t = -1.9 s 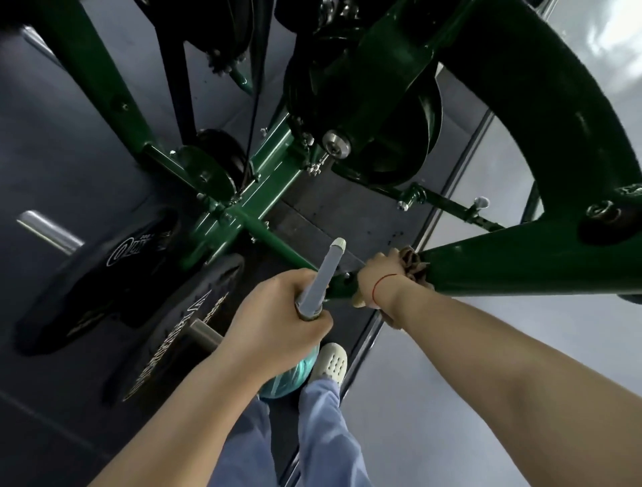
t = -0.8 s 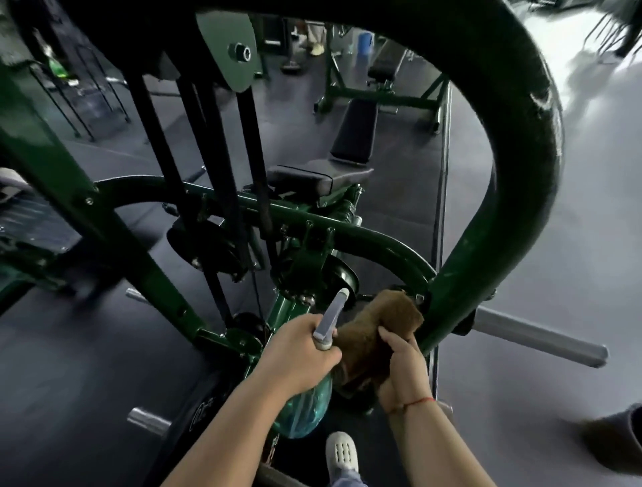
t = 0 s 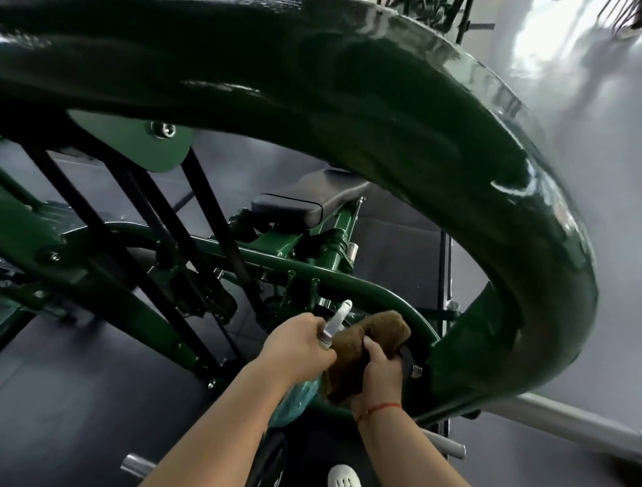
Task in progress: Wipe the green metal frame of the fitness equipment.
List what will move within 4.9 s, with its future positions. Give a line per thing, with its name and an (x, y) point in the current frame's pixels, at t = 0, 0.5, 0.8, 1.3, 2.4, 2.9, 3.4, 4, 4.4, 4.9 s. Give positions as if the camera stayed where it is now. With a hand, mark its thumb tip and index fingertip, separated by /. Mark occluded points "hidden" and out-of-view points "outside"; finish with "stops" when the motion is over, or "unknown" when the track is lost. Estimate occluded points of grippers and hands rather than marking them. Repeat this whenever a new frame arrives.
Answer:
teal spray bottle: (304, 378) (252, 372) (234, 367) (249, 346) (286, 302) (286, 298) (284, 300) (281, 303) stops
brown cleaning cloth: (361, 349) (378, 287) (327, 273) (308, 314) (338, 300) (315, 338) (364, 323) (335, 299) (369, 304) (336, 319)
left hand: (329, 345)/(326, 344) (277, 336)/(278, 329) (257, 334)/(254, 331) (279, 315)/(271, 318) (304, 274)/(291, 274) (303, 273)/(290, 263) (291, 288)/(291, 280) (293, 293)/(291, 269) (291, 295)/(292, 262) (293, 296)/(291, 271)
right hand: (364, 339)/(372, 339) (357, 289)/(379, 269) (306, 273)/(312, 252) (303, 326)/(291, 302) (336, 324)/(333, 299) (329, 312)/(335, 316) (380, 337)/(369, 319) (360, 305)/(366, 311) (389, 324)/(383, 305) (348, 301)/(350, 291)

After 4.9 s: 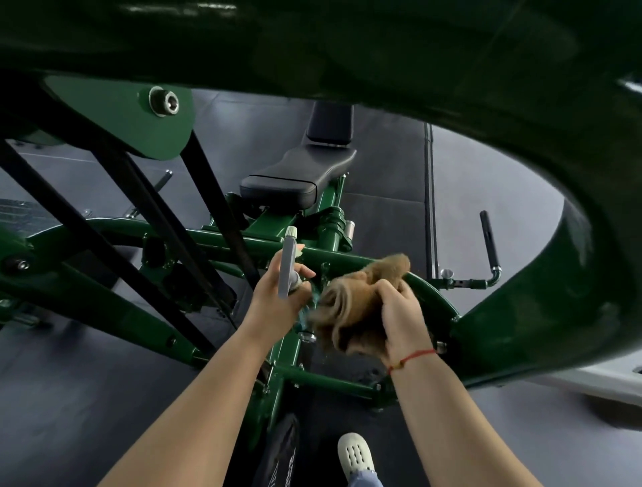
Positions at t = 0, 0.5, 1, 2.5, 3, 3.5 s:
teal spray bottle: (298, 296) (300, 296) (300, 299) (274, 376) (277, 444) outside
brown cleaning cloth: (356, 304) (386, 270) (405, 302) (320, 338) (318, 339) outside
left hand: (309, 285)/(302, 258) (304, 284)/(303, 257) (305, 283)/(302, 247) (267, 354)/(258, 325) (280, 414)/(276, 387) outside
right hand: (369, 285)/(367, 274) (369, 251)/(386, 242) (414, 284)/(424, 263) (302, 306)/(288, 294) (310, 340)/(294, 311) (347, 475)/(340, 435)

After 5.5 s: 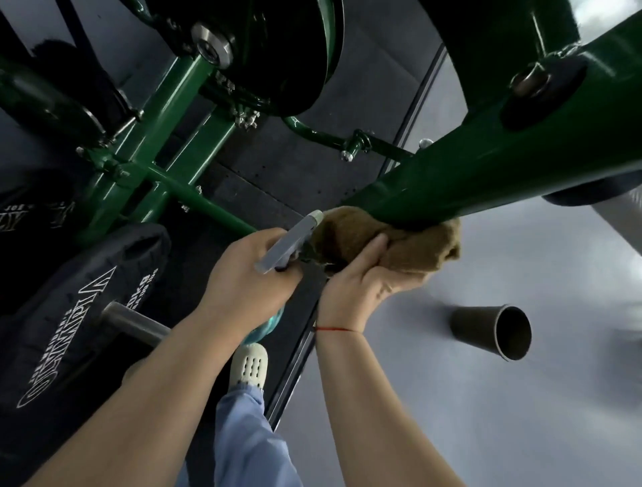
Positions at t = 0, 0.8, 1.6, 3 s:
teal spray bottle: (269, 299) (229, 309) (206, 299) (228, 306)
brown cleaning cloth: (386, 243) (364, 242) (352, 210) (329, 199)
left hand: (293, 265)/(292, 269) (261, 279)/(250, 286) (233, 271)/(228, 275) (249, 275)/(249, 277)
right hand: (375, 238)/(420, 255) (347, 259)/(335, 225) (320, 197)/(333, 186) (322, 203)/(314, 166)

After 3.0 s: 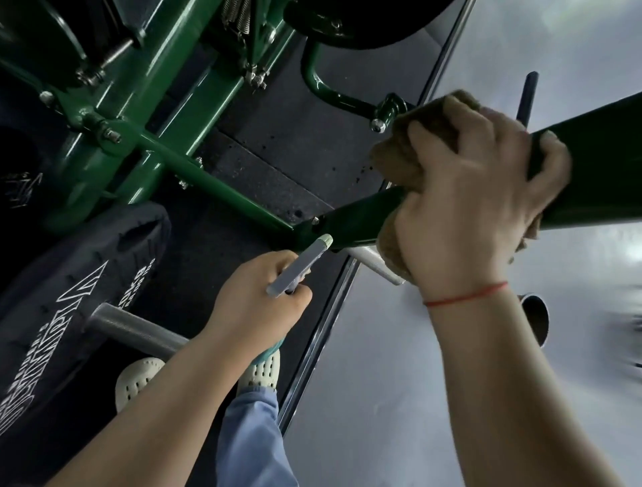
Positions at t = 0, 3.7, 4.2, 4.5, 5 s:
teal spray bottle: (273, 321) (253, 306) (218, 351) (192, 394) (144, 455)
brown cleaning cloth: (441, 176) (298, 240) (275, 263) (257, 281) (220, 317)
left hand: (298, 278)/(298, 281) (262, 286)/(270, 287) (224, 319)/(221, 330) (202, 347)/(200, 358) (151, 401)/(155, 405)
right hand: (434, 181)/(417, 125) (316, 246)/(300, 232) unknown

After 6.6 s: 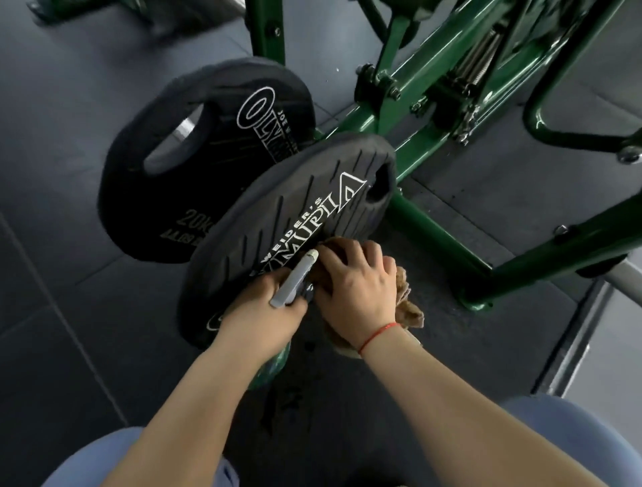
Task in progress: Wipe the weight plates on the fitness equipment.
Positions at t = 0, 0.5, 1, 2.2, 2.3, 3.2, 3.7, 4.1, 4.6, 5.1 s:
teal spray bottle: (276, 336) (266, 364) (265, 364) (266, 354) (262, 361) (252, 362) (265, 364) (259, 362) (271, 363) (314, 364)
brown cleaning cloth: (381, 299) (380, 321) (371, 308) (389, 303) (386, 299) (408, 305) (383, 292) (385, 308) (379, 312) (390, 305)
left hand: (302, 291)/(293, 295) (299, 312)/(293, 319) (293, 319)/(296, 317) (292, 303)/(286, 304) (287, 304)/(277, 307) (282, 309)/(277, 311) (299, 317)/(300, 314) (295, 314)/(280, 333) (313, 292)/(306, 304) (355, 302)/(329, 288)
right hand: (316, 281)/(320, 254) (371, 304)/(350, 268) (348, 298)/(354, 279) (332, 292)/(339, 261) (326, 296)/(319, 269) (367, 372)/(366, 367) (357, 335)/(324, 338) (369, 356)/(341, 368) (333, 316)/(316, 264) (291, 322)/(289, 270)

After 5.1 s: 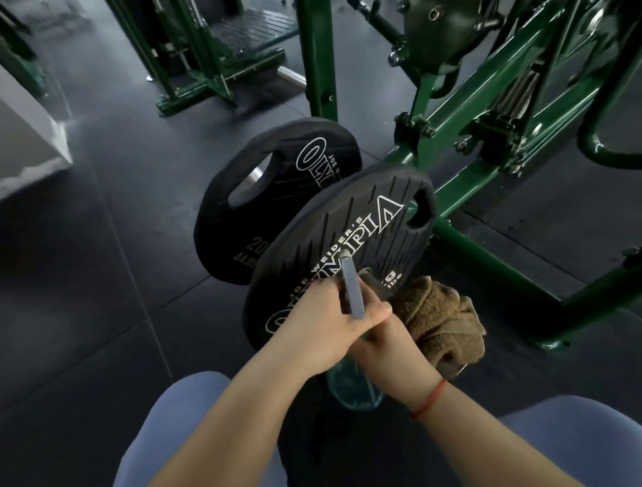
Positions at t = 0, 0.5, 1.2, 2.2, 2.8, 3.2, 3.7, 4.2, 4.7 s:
teal spray bottle: (353, 356) (375, 350) (377, 395) (377, 410) (361, 424) (351, 425) (346, 433) (345, 414) (341, 418)
black 20kg Olympia weight plate: (343, 261) (345, 257) (348, 260) (343, 262) (350, 259) (350, 264) (352, 260) stops
left hand: (389, 301)/(367, 292) (275, 283)/(261, 237) (274, 262)/(270, 214) (323, 214)/(294, 160) (307, 237)/(286, 225) (268, 228)/(279, 227) (268, 256)/(280, 286) (282, 265)/(284, 267) (291, 252)/(287, 254)
right hand: (335, 321)/(332, 273) (359, 279)/(349, 282) (355, 319)/(346, 328) (354, 329)/(347, 336) (324, 354)/(328, 364) (313, 347)/(323, 377) (308, 408)/(319, 380) (334, 431)/(340, 384) (352, 404)/(355, 389)

